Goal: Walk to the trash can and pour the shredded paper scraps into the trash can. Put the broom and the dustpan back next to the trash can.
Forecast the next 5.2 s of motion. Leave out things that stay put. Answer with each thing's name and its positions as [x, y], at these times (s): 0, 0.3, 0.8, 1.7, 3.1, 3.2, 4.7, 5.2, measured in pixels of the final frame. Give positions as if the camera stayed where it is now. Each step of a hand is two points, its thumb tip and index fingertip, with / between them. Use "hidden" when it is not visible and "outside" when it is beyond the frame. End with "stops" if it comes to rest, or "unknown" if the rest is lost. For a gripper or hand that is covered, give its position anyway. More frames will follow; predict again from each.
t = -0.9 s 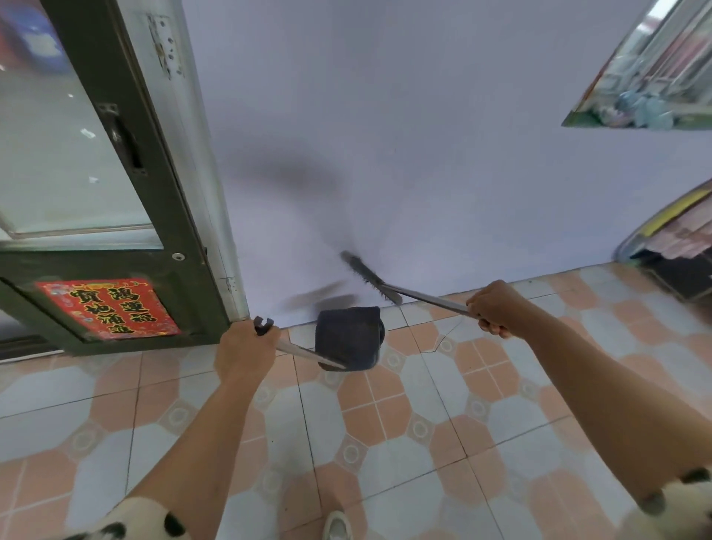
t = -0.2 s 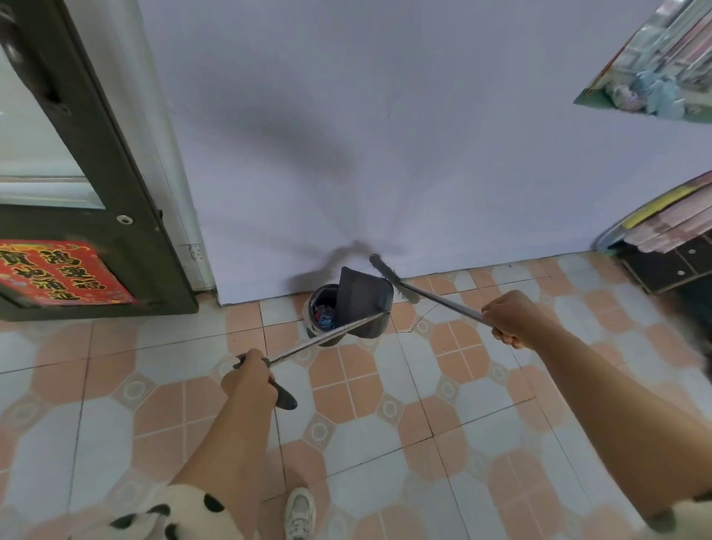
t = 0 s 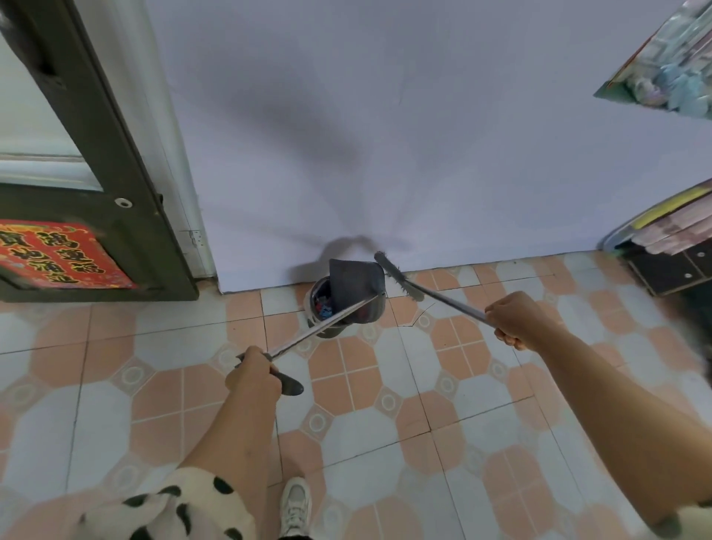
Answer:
dark gray long-handled dustpan: [356, 293] [348, 292] [355, 288] [356, 348] [374, 314] [379, 307] [285, 272] [283, 267]
gray broom with metal handle: [432, 294] [426, 296] [433, 288] [463, 311] [466, 244] [469, 241] [287, 233] [283, 222]
left hand: [264, 356]/[262, 358] [263, 367]/[262, 364] [262, 365]/[267, 361] [331, 295]/[317, 301] [420, 260]/[388, 257] [420, 259]/[390, 257] [283, 244]/[291, 234] unknown
right hand: [498, 314]/[491, 325] [492, 314]/[484, 324] [500, 309]/[492, 319] [534, 335]/[524, 337] [502, 227]/[464, 248] [504, 221]/[465, 243] [407, 200]/[399, 205] [397, 222]/[389, 226]

